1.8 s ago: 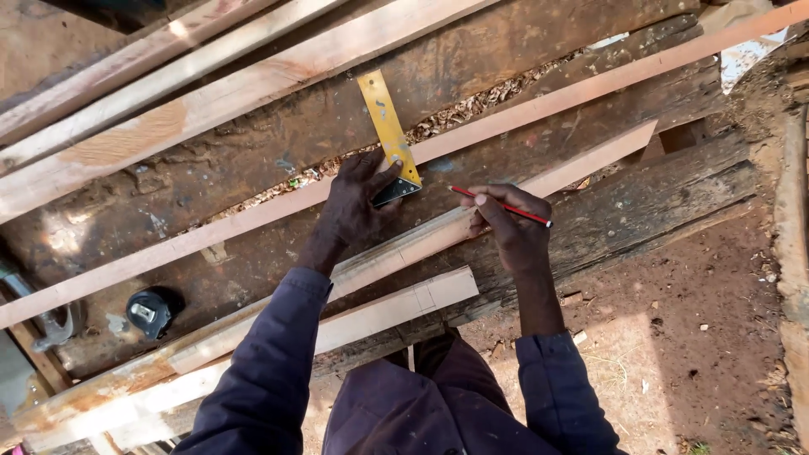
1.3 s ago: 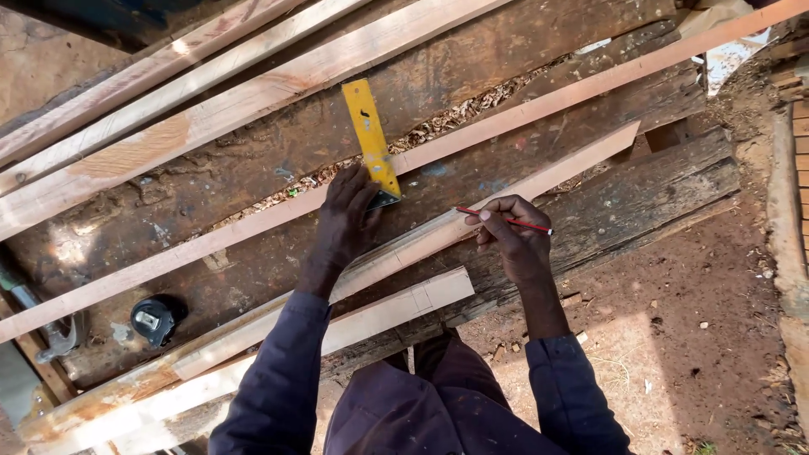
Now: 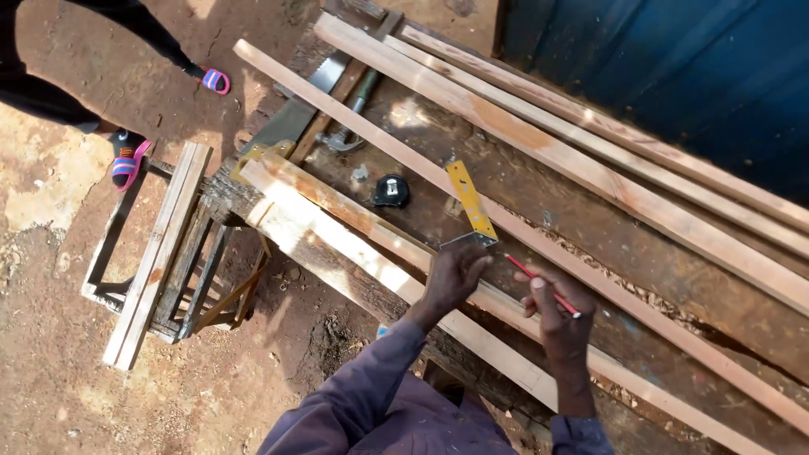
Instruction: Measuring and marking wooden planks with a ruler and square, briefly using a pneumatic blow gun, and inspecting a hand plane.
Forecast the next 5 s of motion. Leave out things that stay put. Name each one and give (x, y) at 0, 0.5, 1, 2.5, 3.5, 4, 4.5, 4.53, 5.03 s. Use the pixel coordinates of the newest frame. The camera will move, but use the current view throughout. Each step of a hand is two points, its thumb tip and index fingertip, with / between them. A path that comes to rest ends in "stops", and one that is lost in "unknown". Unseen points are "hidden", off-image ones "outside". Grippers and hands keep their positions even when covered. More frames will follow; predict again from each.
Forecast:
red pencil: (544, 286) (327, 268) (192, 243) (79, 26) outside outside outside outside outside
left hand: (491, 257)/(486, 254) (345, 244)/(354, 242) (177, 233)/(185, 230) (71, 6)/(92, 13) outside outside outside outside outside
right hand: (534, 281)/(527, 270) (320, 275)/(316, 246) (209, 272)/(219, 280) (70, 43)/(83, 52) outside outside outside outside outside

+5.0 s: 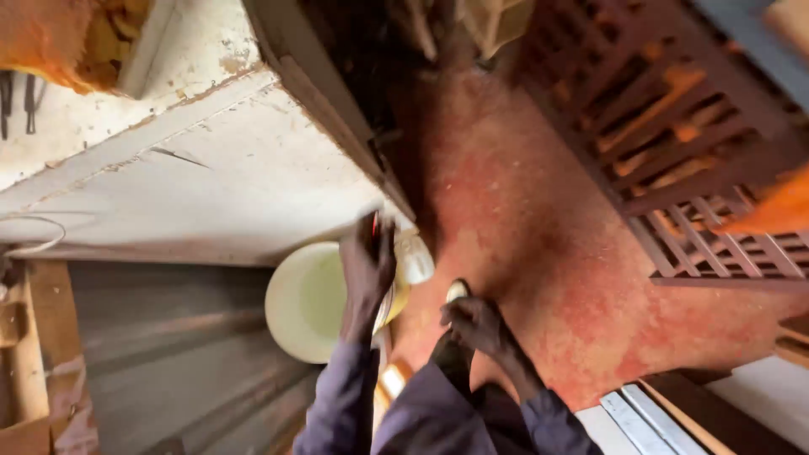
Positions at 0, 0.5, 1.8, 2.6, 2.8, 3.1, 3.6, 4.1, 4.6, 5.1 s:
red pencil: (375, 227) (366, 109) hidden outside outside outside outside outside outside outside
metal hand plane with green handle: hidden hidden (407, 150) outside outside outside outside outside outside outside
white cabinet door: (326, 95) (328, 9) outside hidden hidden hidden hidden hidden hidden hidden
left hand: (384, 218)/(376, 208) (373, 91)/(359, 71) (407, 151)/(399, 157) outside outside outside outside outside outside outside
right hand: (443, 307)/(442, 322) (450, 189)/(455, 202) (474, 67)/(472, 57) (407, 159)/(392, 159) (425, 382)/(418, 380) outside outside outside outside outside

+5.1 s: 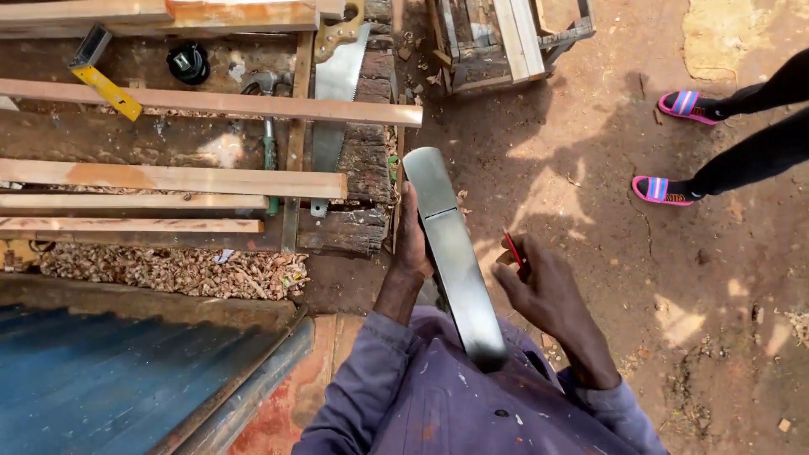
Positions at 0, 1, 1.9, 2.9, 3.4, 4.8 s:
red pencil: (514, 250) (452, 198) (496, 138) (444, 133) (430, 122) (435, 92)
metal hand plane with green handle: (454, 258) (436, 208) (481, 171) (446, 160) (435, 167) (455, 158)
left hand: (414, 191)/(451, 190) (377, 151)/(437, 158) (410, 126)/(470, 122) (373, 108)/(441, 104) (374, 112)/(439, 110) (384, 92)/(442, 95)
right hand: (489, 272)/(500, 253) (464, 213)/(455, 197) (523, 157)/(496, 148) (477, 154)/(452, 144) (460, 149)/(437, 124) (461, 121)/(443, 118)

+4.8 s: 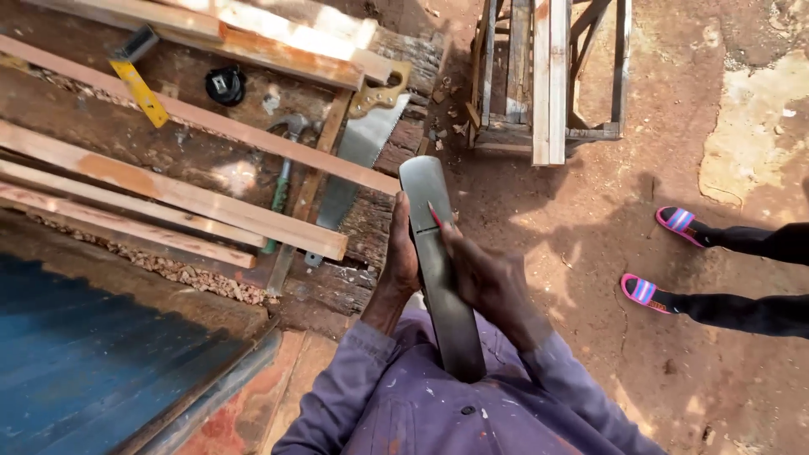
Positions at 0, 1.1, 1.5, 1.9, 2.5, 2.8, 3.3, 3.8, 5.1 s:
red pencil: (437, 220) (442, 247) (436, 221) (437, 229) (423, 216) (416, 219) (425, 235) (421, 242) (419, 209)
metal hand plane with green handle: (442, 269) (433, 262) (434, 266) (437, 268) (427, 266) (420, 264) (421, 258) (416, 260) (421, 253)
left hand: (391, 192)/(446, 204) (383, 185)/(446, 207) (395, 187)/(442, 200) (390, 192)/(440, 208) (387, 197)/(437, 210) (382, 194)/(435, 205) (375, 188)/(435, 206) (374, 188)/(432, 207) (380, 181)/(427, 193)
right hand: (454, 253)/(438, 248) (456, 274)/(444, 255) (459, 257)/(444, 240) (457, 263)/(434, 240) (445, 255)/(428, 234) (446, 265)/(425, 241) (440, 259)/(427, 240) (441, 267)/(425, 249) (439, 241)/(425, 225)

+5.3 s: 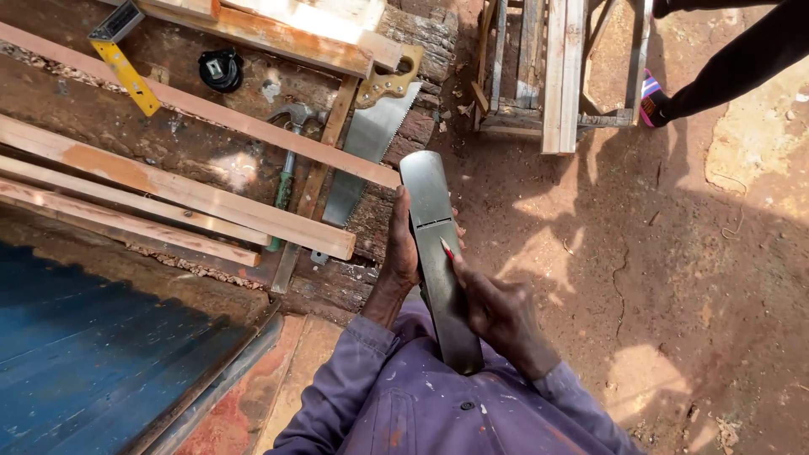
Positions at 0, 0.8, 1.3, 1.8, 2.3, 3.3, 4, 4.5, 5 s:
red pencil: (450, 254) (436, 215) (449, 241) (448, 236) (446, 243) (433, 220) (440, 235) (435, 204) (439, 223)
metal hand plane with green handle: (441, 263) (439, 263) (443, 262) (438, 254) (436, 254) (432, 250) (433, 242) stops
left hand: (396, 189)/(455, 209) (396, 189)/(451, 203) (395, 192)/(454, 211) (392, 179)/(447, 196) (391, 181)/(448, 198) (386, 181)/(443, 197) (382, 171)/(439, 185) (393, 173)/(438, 174) (389, 173)/(450, 193)
right hand: (469, 276)/(452, 261) (459, 252)/(440, 238) (461, 268)/(446, 249) (461, 254)/(454, 238) (464, 261)/(447, 249) (453, 249)/(438, 242) (452, 251)/(441, 238) (447, 224)/(436, 209) (454, 239)/(438, 227)

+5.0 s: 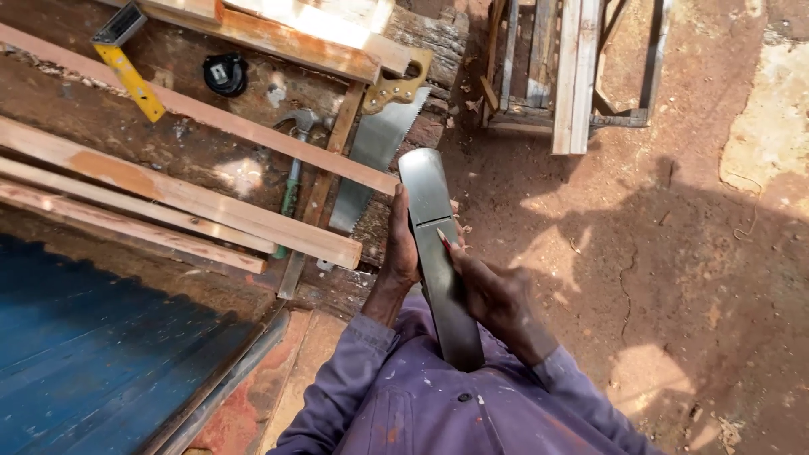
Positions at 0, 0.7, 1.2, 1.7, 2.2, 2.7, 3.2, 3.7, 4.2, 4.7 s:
red pencil: (447, 245) (448, 248) (442, 231) (441, 245) (426, 223) (484, 197) (590, 69) (574, 7) outside outside
metal hand plane with green handle: (441, 259) (442, 263) (441, 267) (436, 271) (434, 265) (468, 220) (567, 119) (553, 57) (509, 15) outside
left hand: (397, 189)/(458, 208) (390, 193)/(449, 209) (398, 195)/(452, 203) (391, 199)/(451, 215) (387, 196)/(444, 205) (412, 157)/(475, 166) (496, 68)/(560, 67) (478, 4)/(544, 1) outside outside
right hand: (462, 261)/(446, 249) (459, 268)/(448, 257) (457, 255)/(444, 249) (454, 263)/(441, 269) (444, 251)/(433, 259) (503, 209)/(493, 198) (608, 86)/(605, 93) (604, 21)/(593, 27) outside outside

